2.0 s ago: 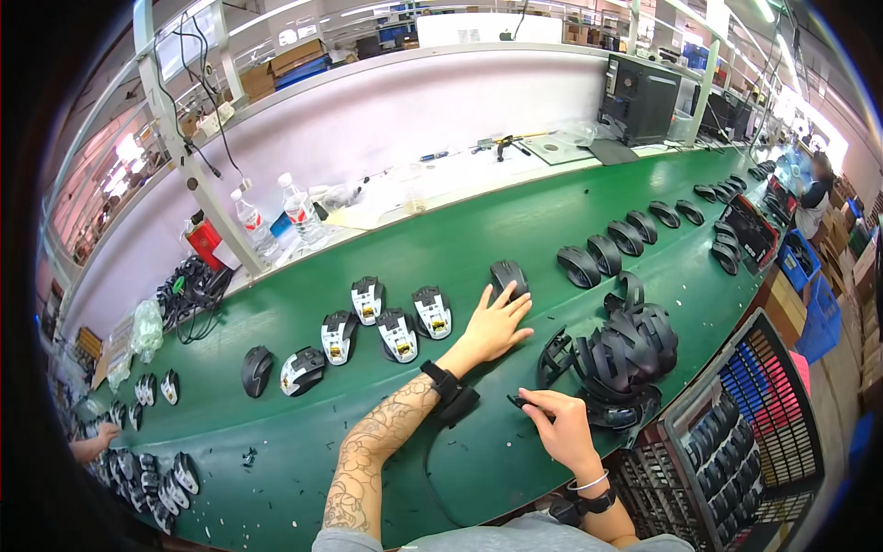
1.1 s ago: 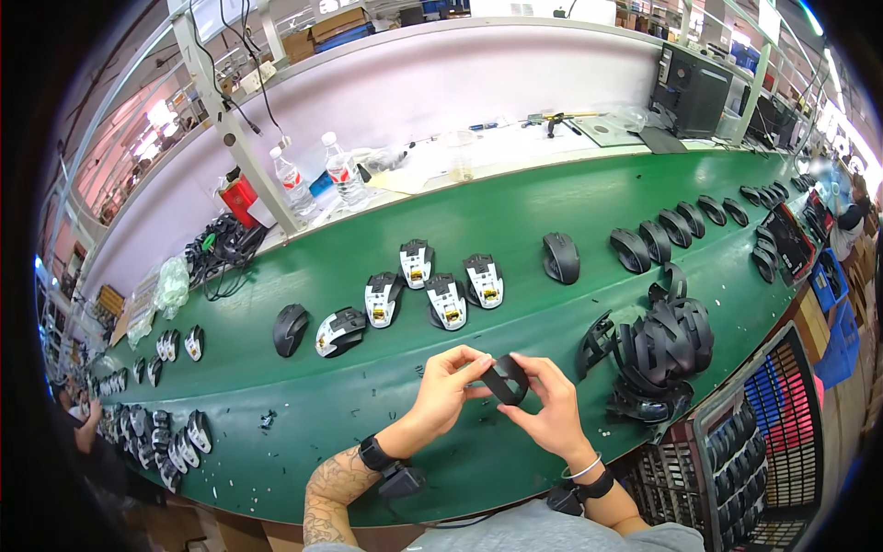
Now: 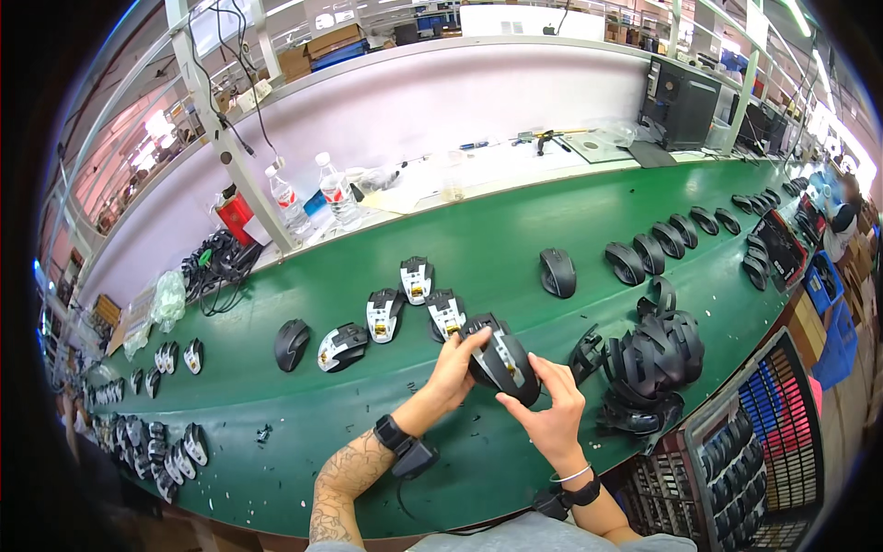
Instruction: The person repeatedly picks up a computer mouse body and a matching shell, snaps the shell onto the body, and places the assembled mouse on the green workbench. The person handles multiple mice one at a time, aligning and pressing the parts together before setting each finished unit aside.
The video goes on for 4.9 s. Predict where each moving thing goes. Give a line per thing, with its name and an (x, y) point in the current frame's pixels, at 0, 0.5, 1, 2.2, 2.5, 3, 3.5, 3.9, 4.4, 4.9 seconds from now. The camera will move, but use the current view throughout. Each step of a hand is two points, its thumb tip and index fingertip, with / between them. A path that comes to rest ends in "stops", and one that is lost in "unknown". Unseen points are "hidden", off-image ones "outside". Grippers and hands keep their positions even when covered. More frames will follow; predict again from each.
black mouse shell: (508, 367) (481, 374) (471, 360) (515, 334) (553, 337) (538, 291) (557, 283) stops
black and white mouse body: (497, 356) (485, 374) (470, 366) (510, 341) (544, 344) (533, 294) (556, 286) stops
black mouse shell: (584, 353) (584, 353) (584, 353) (584, 353) (584, 353) (589, 352) (602, 357) (568, 356) (521, 368) (549, 363)
left hand: (484, 331)/(493, 330) (503, 381)/(485, 350) (480, 367)/(465, 340) (459, 321)/(477, 326) (479, 324)/(499, 326) (512, 255)/(515, 266) (550, 309)/(552, 300) (523, 345)/(539, 345) (496, 358)/(511, 362) (534, 328)/(546, 319)
right hand: (507, 394)/(535, 354) (492, 396)/(514, 353) (516, 383)/(509, 393) (557, 367)/(566, 369) (530, 367)/(516, 375) (572, 365)/(584, 349) (601, 363)/(606, 351) (616, 358)/(606, 344) (518, 399)/(531, 345) (542, 391)/(562, 347)

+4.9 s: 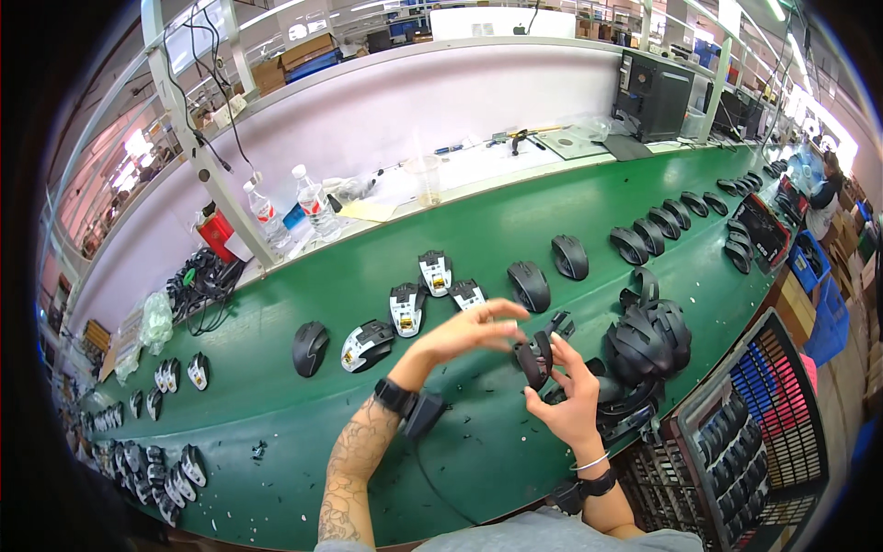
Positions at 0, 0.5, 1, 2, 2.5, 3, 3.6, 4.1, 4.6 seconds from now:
black and white mouse body: (468, 295) (474, 305) (462, 365) (438, 372) (442, 369) (455, 369) (305, 343) (269, 361) (279, 358)
black mouse shell: (534, 360) (540, 365) (470, 369) (444, 366) (446, 364) (457, 363) (305, 339) (270, 358) (279, 355)
black mouse shell: (559, 327) (559, 327) (559, 327) (559, 327) (559, 327) (559, 327) (559, 327) (526, 327) (459, 364)
left hand: (516, 327)/(528, 318) (488, 313)/(463, 277) (436, 343)/(455, 337) (454, 375)/(422, 345) (398, 350)/(428, 348) (417, 350)/(454, 370) (289, 350)/(288, 370) (255, 345)/(250, 345) (427, 343)/(447, 348)
right hand: (529, 389)/(546, 344) (533, 386)/(540, 356) (466, 396)/(490, 356) (494, 370)/(487, 390) (492, 367)/(483, 385) (507, 357)/(486, 372) (510, 364)/(510, 334) (514, 370)/(507, 346) (502, 355)/(503, 338)

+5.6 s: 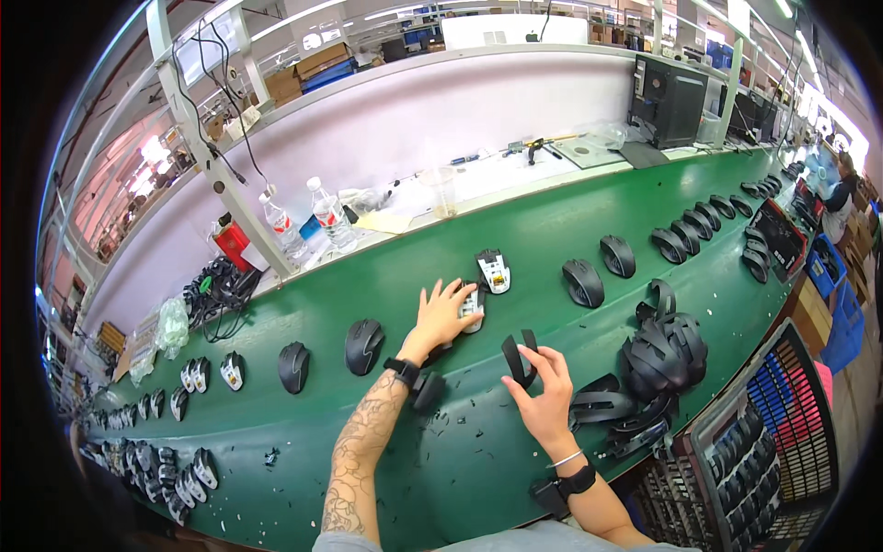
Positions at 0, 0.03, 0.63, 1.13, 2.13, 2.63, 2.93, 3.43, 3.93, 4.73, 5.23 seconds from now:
black and white mouse body: (493, 270) (493, 270) (493, 270) (493, 270) (493, 270) (529, 282) (511, 332) (486, 376) (467, 371) (485, 367) (527, 314)
black mouse shell: (520, 359) (524, 359) (514, 367) (509, 368) (511, 368) (523, 361) (513, 359) (489, 374) (472, 370) (488, 362) (527, 310)
black and white mouse body: (470, 308) (470, 310) (398, 327) (474, 326) stops
black and white mouse body: (437, 348) (437, 348) (401, 362) (370, 373) (370, 358) stops
assembled black mouse: (364, 346) (364, 346) (364, 346) (332, 359) stops
left hand: (478, 314)/(469, 286) (475, 318)/(466, 289) (409, 335)/(403, 309) (375, 332)/(377, 330) (510, 278)/(472, 254) (524, 295)/(506, 260) (491, 330)/(487, 315) (497, 387)/(476, 351) (475, 379)/(455, 352) (478, 371)/(494, 392) (516, 318)/(522, 337)
right hand: (508, 381)/(526, 344) (511, 381)/(527, 345) (506, 388)/(515, 361) (499, 391)/(513, 363) (500, 390)/(514, 355) (505, 386)/(537, 344) (492, 394)/(526, 354) (484, 406)/(505, 364) (514, 379)/(502, 394) (531, 368)/(506, 379) (590, 419)/(591, 377)

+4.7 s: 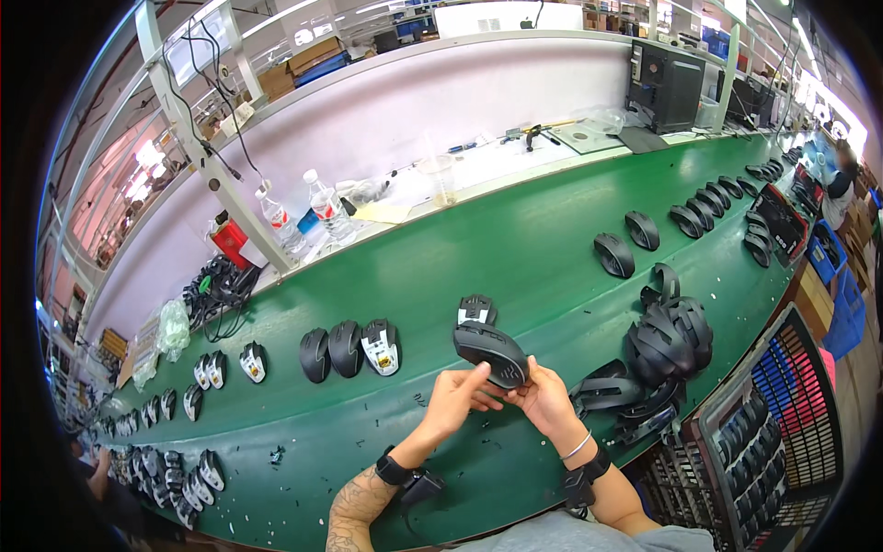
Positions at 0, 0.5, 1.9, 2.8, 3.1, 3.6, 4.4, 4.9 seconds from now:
black and white mouse body: (490, 356) (531, 300) (539, 291) stops
black mouse shell: (491, 351) (535, 294) (541, 287) stops
black and white mouse body: (476, 312) (476, 312) (489, 316) (481, 371) (473, 372) (468, 366) (480, 364) (482, 333)
black mouse shell: (607, 392) (592, 394) (563, 349) (489, 370) (482, 369) (473, 359) (481, 358) (483, 329)
left hand: (481, 360)/(498, 380) (517, 304)/(524, 324) (504, 307)/(466, 287) (472, 359)/(467, 340) (496, 378)/(464, 344) (482, 373)/(450, 339) (443, 340)/(466, 348) (475, 349)/(474, 339)
right hand: (535, 355)/(510, 368) (596, 405)/(596, 363) (556, 368)/(564, 343) (489, 399)/(498, 352) (486, 403)/(491, 353) (516, 371)/(507, 374) (530, 355)/(513, 369) (521, 379)/(531, 367)

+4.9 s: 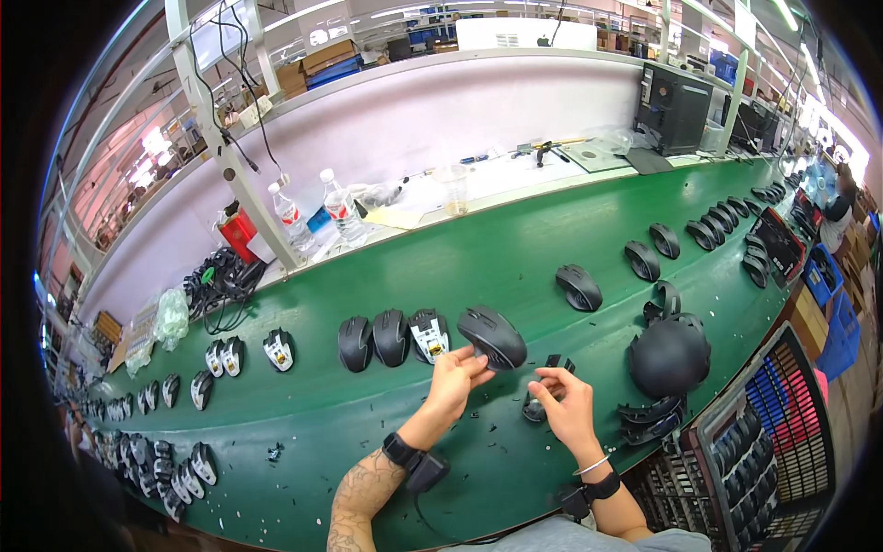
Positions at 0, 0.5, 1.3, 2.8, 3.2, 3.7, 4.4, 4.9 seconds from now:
black and white mouse body: (491, 339) (494, 320) (542, 301) stops
black mouse shell: (493, 335) (495, 316) (543, 298) stops
black and white mouse body: (429, 335) (429, 335) (429, 335) (474, 328) (493, 375) (481, 376) (481, 376) (488, 377)
black mouse shell: (546, 386) (554, 383) (526, 371) (555, 358) (501, 376) (486, 373) stops
left hand: (484, 355)/(482, 346) (495, 347)/(491, 336) (490, 366)/(497, 368) (480, 341)/(464, 303) (458, 350)/(480, 351) (497, 389)/(460, 352) (473, 373)/(467, 355) (437, 347)/(471, 370)
right hand: (529, 385)/(538, 374) (519, 430)/(519, 402) (538, 390)/(553, 362) (525, 385)/(545, 344) (491, 409)/(510, 369) (494, 402)/(507, 364) (519, 385)/(520, 403) (531, 375)/(508, 384)

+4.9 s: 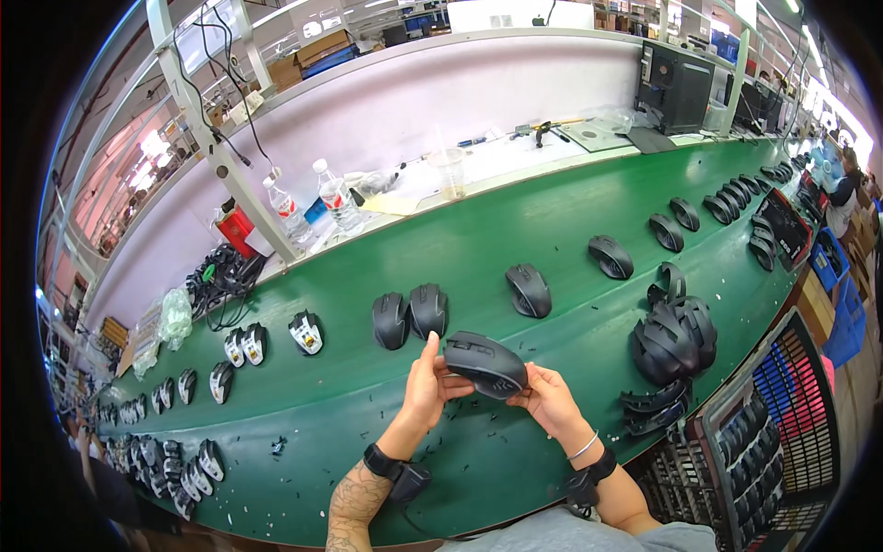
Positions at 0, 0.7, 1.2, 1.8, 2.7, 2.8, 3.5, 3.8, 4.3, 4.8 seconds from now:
black and white mouse body: (484, 367) (492, 328) (492, 304) stops
black mouse shell: (486, 362) (494, 324) (494, 301) stops
black mouse shell: (651, 403) (651, 403) (646, 424) (591, 388) (459, 360) (461, 355) (424, 395) (430, 399) (416, 395) (415, 399)
black and white mouse body: (305, 333) (305, 333) (305, 333) (305, 333) (305, 333) (308, 323) (355, 394) (382, 401) stops
left hand: (434, 336)/(470, 358) (482, 333)/(490, 351) (482, 321)/(472, 324) (575, 368)/(585, 370) (344, 317)/(303, 317) (346, 320)/(305, 316) (368, 377)/(382, 372) (393, 399)/(400, 384) (415, 406)/(384, 389) (402, 405)/(389, 390)
right hand: (531, 363)/(508, 373) (584, 397)/(599, 373) (634, 437)/(643, 431) (596, 379)/(605, 353) (458, 388)/(446, 357) (459, 385)/(448, 353) (436, 424)/(436, 382) (434, 426)/(431, 385) (438, 417)/(436, 379) (442, 404)/(448, 410)

